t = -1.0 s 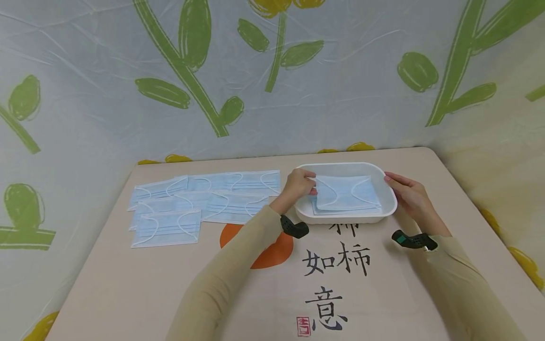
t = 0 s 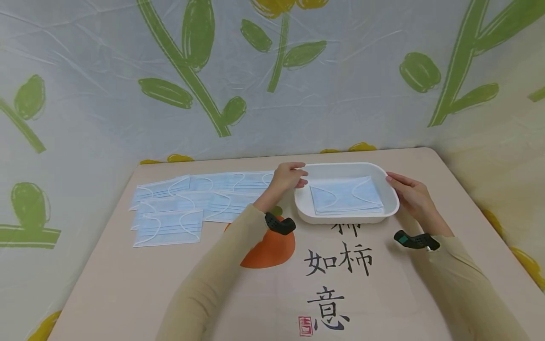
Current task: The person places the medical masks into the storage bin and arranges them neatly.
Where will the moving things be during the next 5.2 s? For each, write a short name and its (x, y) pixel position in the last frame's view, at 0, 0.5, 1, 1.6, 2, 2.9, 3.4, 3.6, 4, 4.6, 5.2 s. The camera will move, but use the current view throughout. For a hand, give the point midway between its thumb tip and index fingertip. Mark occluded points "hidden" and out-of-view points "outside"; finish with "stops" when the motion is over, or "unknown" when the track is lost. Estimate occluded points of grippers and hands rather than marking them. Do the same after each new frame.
left hand: (314, 167) (307, 168) (305, 171) (298, 176) (288, 178) (265, 183) (250, 190) (245, 193) (230, 196) (203, 197) (180, 199)

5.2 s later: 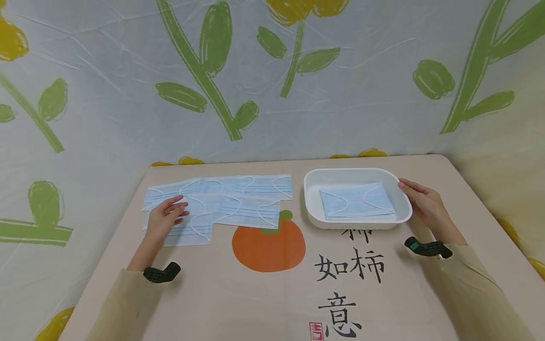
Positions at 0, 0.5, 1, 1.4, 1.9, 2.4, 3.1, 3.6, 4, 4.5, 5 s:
left hand: (191, 200) (177, 204) (165, 207) (160, 210) (155, 214) (157, 216) (161, 221) (162, 223) (161, 223) (162, 222) (161, 219)

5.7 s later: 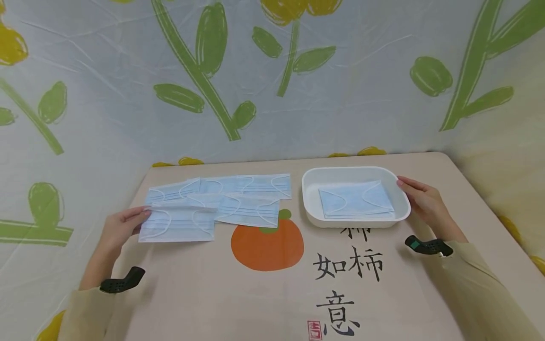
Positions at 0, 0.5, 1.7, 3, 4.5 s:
light blue medical mask: (178, 224) (181, 218) (226, 206) (265, 182) (315, 181)
left hand: (158, 210) (156, 207) (204, 191) (242, 169) (293, 166)

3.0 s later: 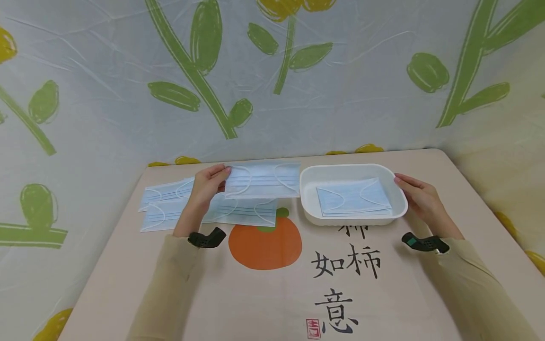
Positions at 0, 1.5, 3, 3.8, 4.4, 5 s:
light blue medical mask: (262, 181) (313, 179) (344, 184) (357, 189) (358, 191) (360, 194)
left hand: (239, 168) (290, 165) (324, 167) (338, 173) (339, 179) (342, 184)

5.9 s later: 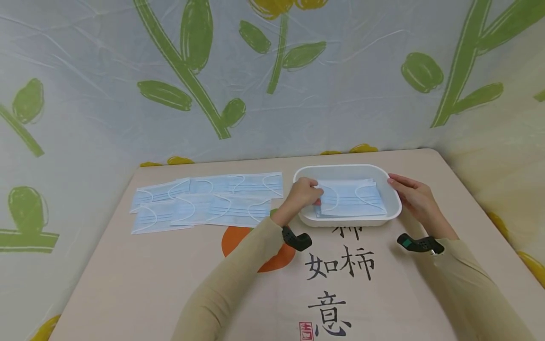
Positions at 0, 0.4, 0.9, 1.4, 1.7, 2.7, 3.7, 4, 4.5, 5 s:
left hand: (329, 186) (327, 183) (318, 178) (302, 179) (292, 181) (264, 185) (230, 187) (224, 187) (220, 191) (217, 196)

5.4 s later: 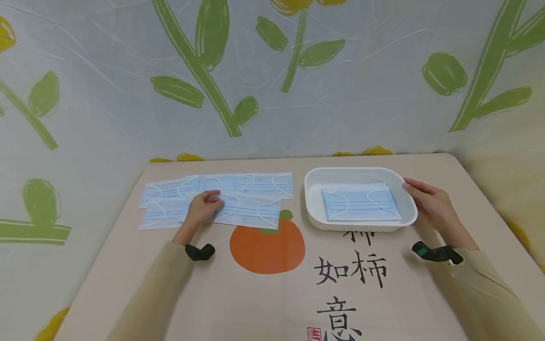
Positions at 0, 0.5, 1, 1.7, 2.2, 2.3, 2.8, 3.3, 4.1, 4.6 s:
light blue medical mask: (247, 211) (247, 211) (247, 212) (248, 214) (247, 213) (247, 214) (245, 215) (247, 211) (262, 210) (274, 206)
left hand: (230, 197) (232, 198) (231, 200) (231, 200) (226, 198) (226, 198) (224, 198) (224, 192) (235, 187) (245, 182)

